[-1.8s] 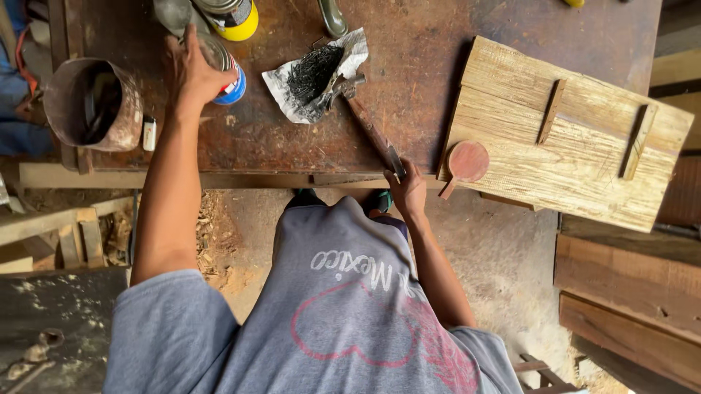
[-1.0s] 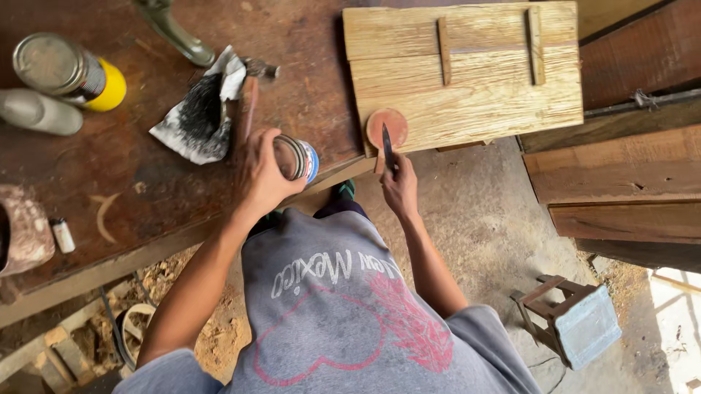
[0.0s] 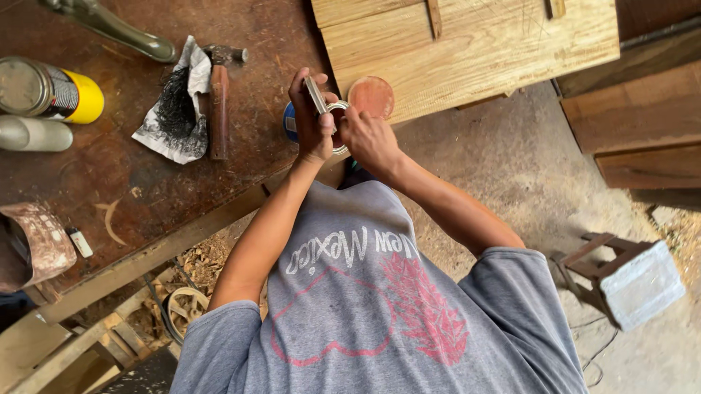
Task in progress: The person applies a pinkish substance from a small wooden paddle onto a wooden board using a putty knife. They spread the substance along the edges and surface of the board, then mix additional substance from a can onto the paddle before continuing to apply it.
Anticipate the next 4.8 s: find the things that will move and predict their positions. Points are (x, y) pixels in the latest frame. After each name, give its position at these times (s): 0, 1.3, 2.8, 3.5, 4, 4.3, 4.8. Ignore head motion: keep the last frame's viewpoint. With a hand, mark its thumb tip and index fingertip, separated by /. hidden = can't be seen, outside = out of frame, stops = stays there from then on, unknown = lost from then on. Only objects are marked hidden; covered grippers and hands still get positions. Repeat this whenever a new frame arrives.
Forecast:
blue-labelled epoxy can: (307, 123) (307, 123) (295, 112) (301, 114) (284, 124) (183, 171) (136, 195)
metal lid of blue can: (315, 96) (272, 89) (292, 113) (298, 115) (275, 122) (167, 171) (113, 196)
putty knife: hidden (355, 124) (391, 106) (396, 106) (395, 108) (394, 108) (420, 119)
left hand: (327, 119)/(302, 69) (267, 95)/(252, 61) (320, 129)/(286, 84) (327, 140)/(304, 87) (305, 149)/(281, 90) (211, 183)/(160, 140) (129, 153)/(58, 138)
right hand: (348, 134)/(348, 129) (367, 137)/(365, 123) (406, 113)/(403, 104) (418, 116)/(398, 110) (417, 122)/(395, 112) (419, 122)/(403, 106) (431, 140)/(427, 121)

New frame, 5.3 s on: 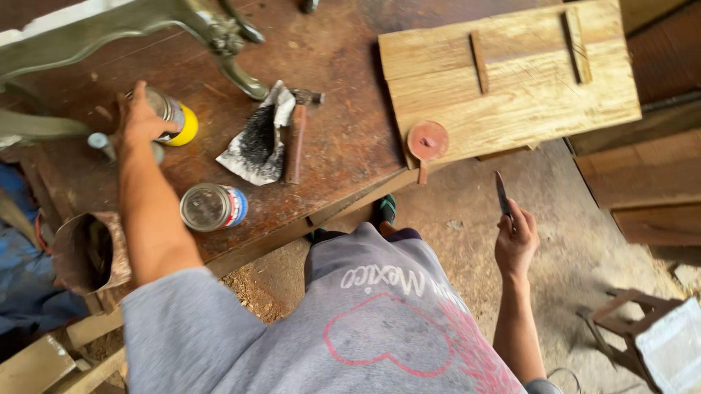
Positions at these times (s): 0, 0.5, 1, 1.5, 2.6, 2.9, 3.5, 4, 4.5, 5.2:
yellow-labelled can: (169, 118) (280, 161) (334, 161) (340, 159) (340, 159) (340, 159) (340, 159) (340, 159) (340, 159) (351, 147)
metal lid of yellow can: (148, 108) (266, 159) (338, 156) (340, 136) (381, 133) (387, 132) (353, 124) (337, 125) (317, 139) (350, 150)
putty knife: (503, 197) (506, 143) (474, 148) (469, 159) (392, 158) (388, 156) (397, 158) (394, 158) (379, 162) (420, 138)
left hand: (181, 132)/(140, 80) (291, 190)/(266, 130) (343, 189)/(341, 135) (351, 154)/(330, 114) (371, 140)/(356, 107) (376, 140)/(360, 107) (340, 127)/(323, 106) (322, 127)/(316, 111) (307, 136)/(294, 119) (375, 165)/(349, 123)
right hand: (508, 219)/(512, 203) (509, 167)/(524, 139) (492, 167)/(493, 154) (479, 173)/(484, 160) (397, 170)/(398, 168) (391, 166)/(395, 166) (407, 174)/(409, 162) (407, 172)/(405, 164) (391, 181)/(392, 165) (433, 158)/(425, 153)

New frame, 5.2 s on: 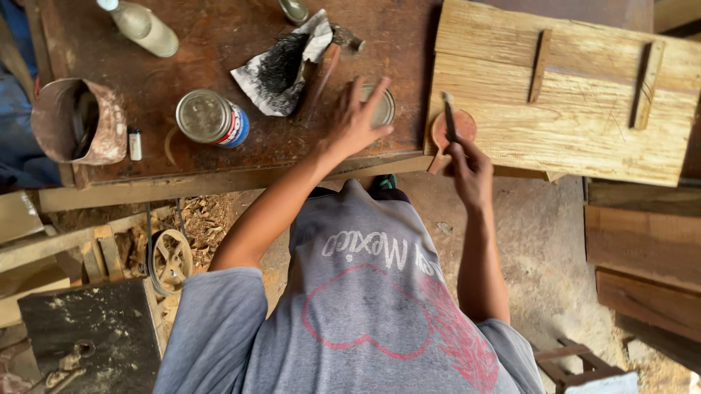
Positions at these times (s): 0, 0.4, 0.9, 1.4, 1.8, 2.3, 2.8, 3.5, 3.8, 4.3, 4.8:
yellow-labelled can: (376, 107) (356, 102) (195, 54) (239, 72) stops
metal lid of yellow can: (373, 105) (348, 92) (176, 32) (191, 53) (191, 53) (191, 53) (191, 53) (191, 53) (191, 53) (191, 53) hidden
putty knife: (450, 120) (488, 149) (473, 145) (472, 143) (482, 138) (486, 143) (471, 145) (479, 137) (479, 126) (473, 143) (480, 147)
left hand: (393, 133)/(384, 78) (369, 124)/(367, 66) (207, 51)/outside (382, 122)/(377, 109) (433, 156)/(431, 146) (432, 151)/(430, 146) stops
right hand: (455, 146)/(449, 139) (488, 171)/(485, 161) (480, 163)/(481, 151) (488, 160)/(487, 139) (495, 159)/(487, 145) (492, 158)/(493, 149) (482, 153)/(478, 153) (499, 139)/(484, 140) (498, 135)/(485, 133) (491, 150)/(478, 146) (492, 160)/(490, 151)

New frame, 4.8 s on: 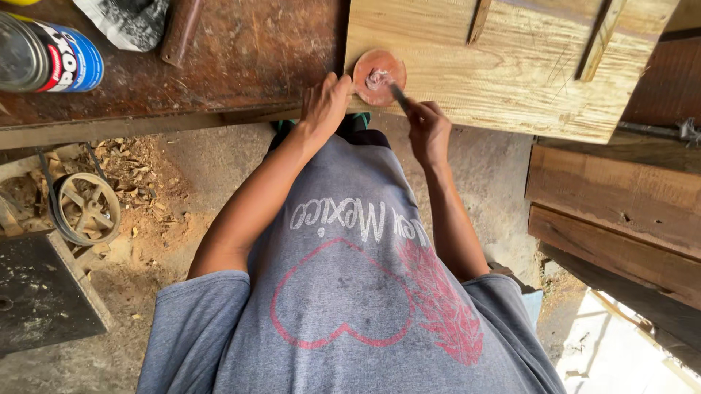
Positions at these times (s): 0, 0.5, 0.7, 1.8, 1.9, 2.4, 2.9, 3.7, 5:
putty knife: (401, 98) (401, 83) (404, 76) (393, 86) (389, 97) (395, 98) (396, 81) (385, 97) (401, 91)
right hand: (413, 115)/(411, 104) (413, 97)/(405, 84) (415, 90)/(408, 80) (412, 95)/(396, 88) (409, 98)/(392, 98) (416, 102)/(401, 103) (412, 89)/(402, 91) (406, 100)/(391, 101) (411, 102)/(408, 91)

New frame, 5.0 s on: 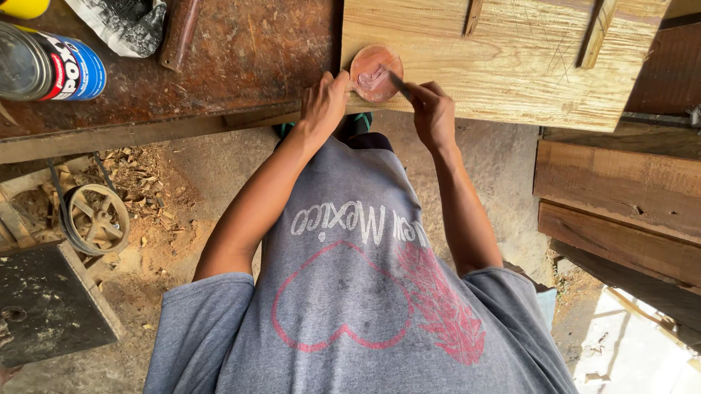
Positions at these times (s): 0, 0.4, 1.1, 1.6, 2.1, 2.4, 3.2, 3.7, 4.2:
putty knife: (400, 84) (397, 102) (390, 82) (386, 85) (382, 92) (389, 90) (385, 84) (399, 96) (387, 102)
right hand: (410, 95)/(407, 84) (405, 113)/(401, 102) (404, 91)/(395, 89) (408, 93)/(397, 97) (406, 94)/(390, 95) (415, 93)/(404, 98) (406, 91)/(388, 84) (408, 111)/(406, 101) (396, 105)/(392, 99)

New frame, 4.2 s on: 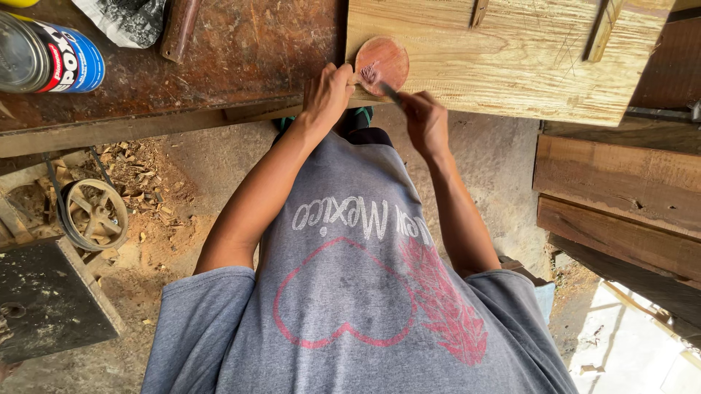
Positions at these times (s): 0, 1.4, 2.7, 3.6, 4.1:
putty knife: (392, 94) (398, 68) (398, 85) (474, 71) (485, 123)
round wooden paddle: (381, 67) (383, 62) (381, 65) (375, 64) outside
wooden board with two cleats: (504, 55) (504, 55) (504, 55) (504, 55) (531, 21)
left hand: (352, 84)/(348, 75) (352, 86)/(349, 76) (351, 86)/(348, 72) (344, 84)/(343, 67) outside
right hand: (401, 98)/(397, 91) (424, 85)/(401, 71) (415, 97)/(405, 81) (473, 93)/(480, 79) (480, 115)/(483, 111)

